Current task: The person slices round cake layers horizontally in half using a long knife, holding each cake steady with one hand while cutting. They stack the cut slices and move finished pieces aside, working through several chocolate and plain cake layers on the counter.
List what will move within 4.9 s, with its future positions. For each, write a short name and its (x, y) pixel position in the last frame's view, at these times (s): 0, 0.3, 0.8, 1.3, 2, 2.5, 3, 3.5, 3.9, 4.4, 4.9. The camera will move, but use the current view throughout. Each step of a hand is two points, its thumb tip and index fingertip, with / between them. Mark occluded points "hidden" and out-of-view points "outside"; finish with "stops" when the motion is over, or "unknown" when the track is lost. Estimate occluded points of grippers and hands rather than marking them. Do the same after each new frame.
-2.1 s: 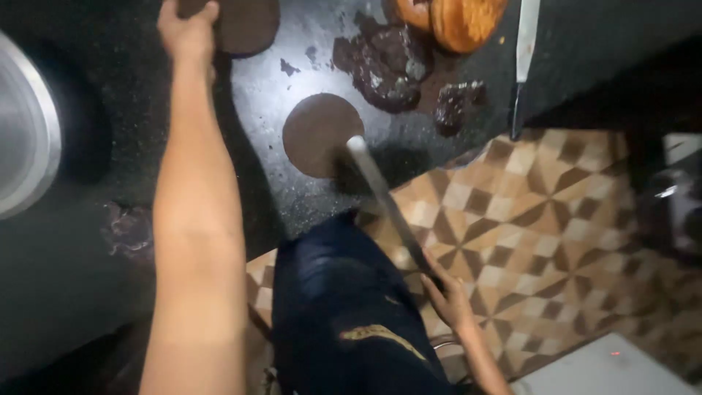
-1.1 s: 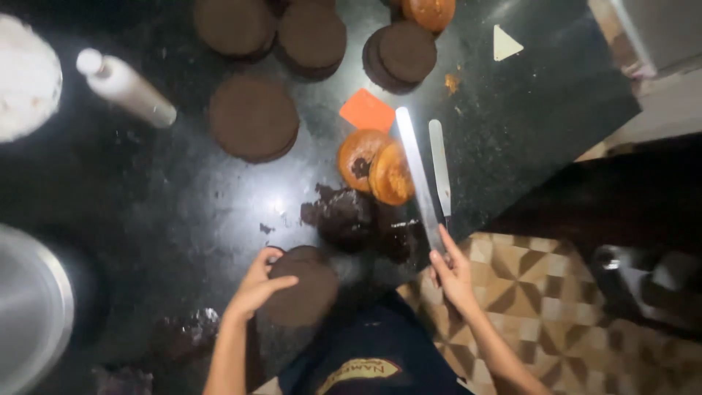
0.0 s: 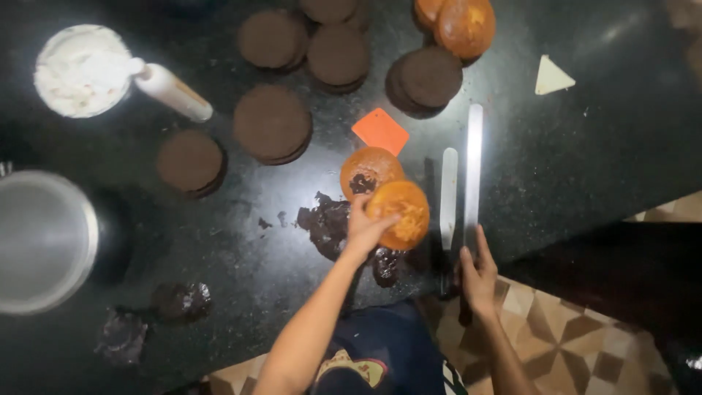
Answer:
long cake knife: (472, 203) (420, 247) (292, 271) (294, 284) (264, 304) (316, 266) (362, 307) (293, 272) (293, 270) (288, 290) (275, 280)
golden plain cake: (398, 215) (286, 249) (259, 257) (267, 257) (265, 256) (256, 268) (252, 266) (256, 261) (255, 259) (261, 263) (258, 255)
left hand: (396, 215)/(373, 193) (257, 247)/(250, 231) (253, 264)/(236, 239) (278, 261)/(256, 231) (274, 256)/(250, 230) (280, 268)/(266, 240) (287, 260)/(293, 242) (260, 270)/(235, 244) stops
right hand: (461, 249)/(476, 224) (417, 294)/(432, 266) (307, 325)/(314, 296) (305, 349)/(313, 320) (269, 334)/(273, 304) (317, 326)/(330, 298) (353, 350)/(370, 325) (298, 313)/(305, 286) (303, 325)/(310, 297) (295, 334)/(301, 305) (283, 328)/(292, 299)

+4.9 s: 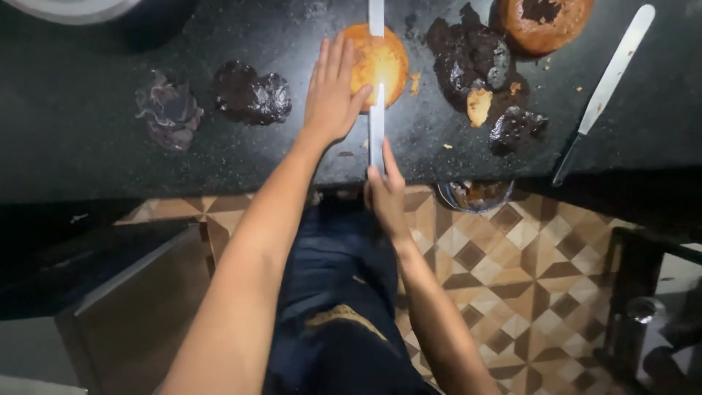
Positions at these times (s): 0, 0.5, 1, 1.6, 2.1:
long cake knife: (376, 110) (362, 115) (426, 104) (479, 186) (431, 179)
golden plain cake: (370, 67) (370, 64) (368, 68) (365, 69) (370, 83)
left hand: (369, 90)/(345, 40) (369, 87)/(345, 38) (361, 67)/(337, 21) (483, 84)/(500, 34) (374, 62)/(362, 29)
right hand: (371, 168)/(385, 140) (359, 165)/(371, 134) (410, 157)/(432, 131) (443, 229)/(470, 211) (412, 232)/(433, 210)

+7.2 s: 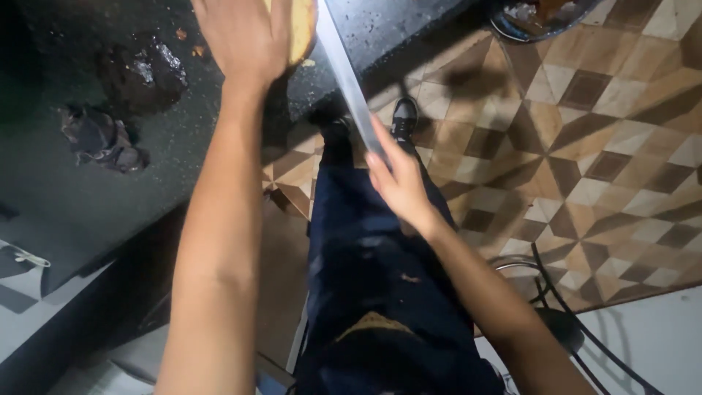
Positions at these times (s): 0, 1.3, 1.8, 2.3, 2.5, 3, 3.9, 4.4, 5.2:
long cake knife: (353, 99) (367, 60) (321, 78) (292, 98) (276, 111) (394, 128) (419, 34) outside outside
golden plain cake: hidden (279, 30) (275, 14) outside outside outside (273, 12) outside outside
right hand: (367, 158)/(372, 116) (371, 96)/(371, 46) (342, 128)/(337, 80) (314, 133)/(303, 92) (336, 178)/(328, 143) (385, 205)/(408, 165) (417, 119)/(444, 70) outside outside

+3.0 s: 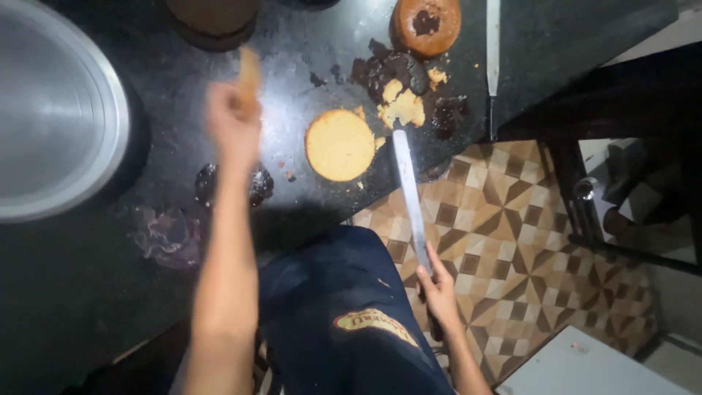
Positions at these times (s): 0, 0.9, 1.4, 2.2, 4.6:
long cake knife: (415, 219) (424, 173) (476, 102) (426, 84) (338, 182)
golden plain cake: (339, 145) (339, 155) (223, 108) stops
plain cake with chocolate spot: (427, 24) (427, 24) (427, 24) (361, 73) (332, 126)
left hand: (250, 110)/(241, 94) (336, 146)/(317, 119) (330, 49)/(314, 29) (362, 90)/(315, 73) (351, 122)/(331, 106)
right hand: (415, 268)/(425, 241) (428, 214)/(435, 190) (474, 148)/(485, 123) (445, 158)/(450, 126) (357, 208)/(348, 183)

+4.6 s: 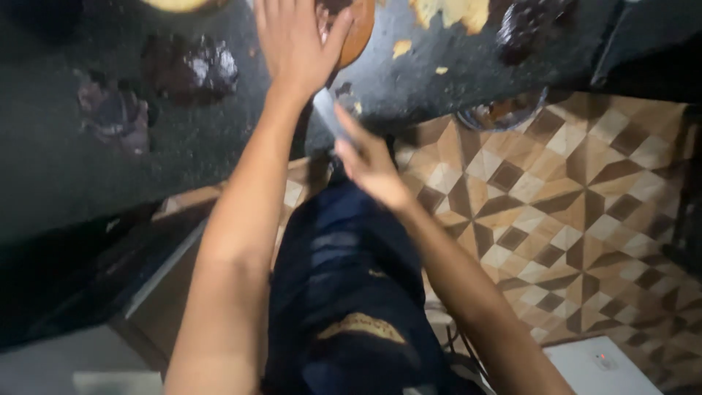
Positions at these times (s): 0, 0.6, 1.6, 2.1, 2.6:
long cake knife: (327, 110) (437, 110) (460, 106) (470, 104) hidden
left hand: (349, 20)/outside (266, 98)/(248, 66) outside outside outside
right hand: (343, 152)/(342, 114) (431, 172)/(448, 135) unknown

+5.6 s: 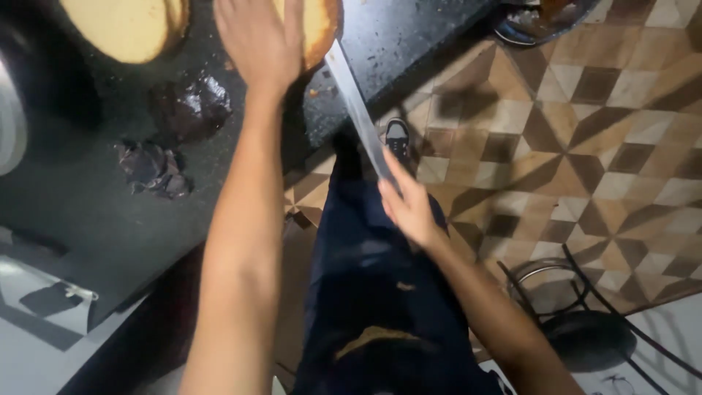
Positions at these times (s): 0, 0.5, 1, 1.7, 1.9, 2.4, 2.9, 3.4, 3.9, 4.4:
long cake knife: (356, 110) (326, 97) (312, 98) (407, 64) (369, 16) (370, 84) (351, 103) (372, 25) (348, 70) (383, 41)
plain cake with chocolate spot: hidden (280, 6) (279, 7) (276, 16) (280, 15) (291, 6) (289, 7) (299, 6) (304, 2) (311, 10)
right hand: (379, 174)/(380, 137) (346, 146)/(343, 107) (351, 156)/(344, 118) (433, 148)/(438, 111) (399, 103)/(403, 55) (387, 164)/(390, 126) (369, 169)/(373, 131) (397, 114)/(399, 70) (368, 133)/(368, 94) (398, 102)/(398, 57)

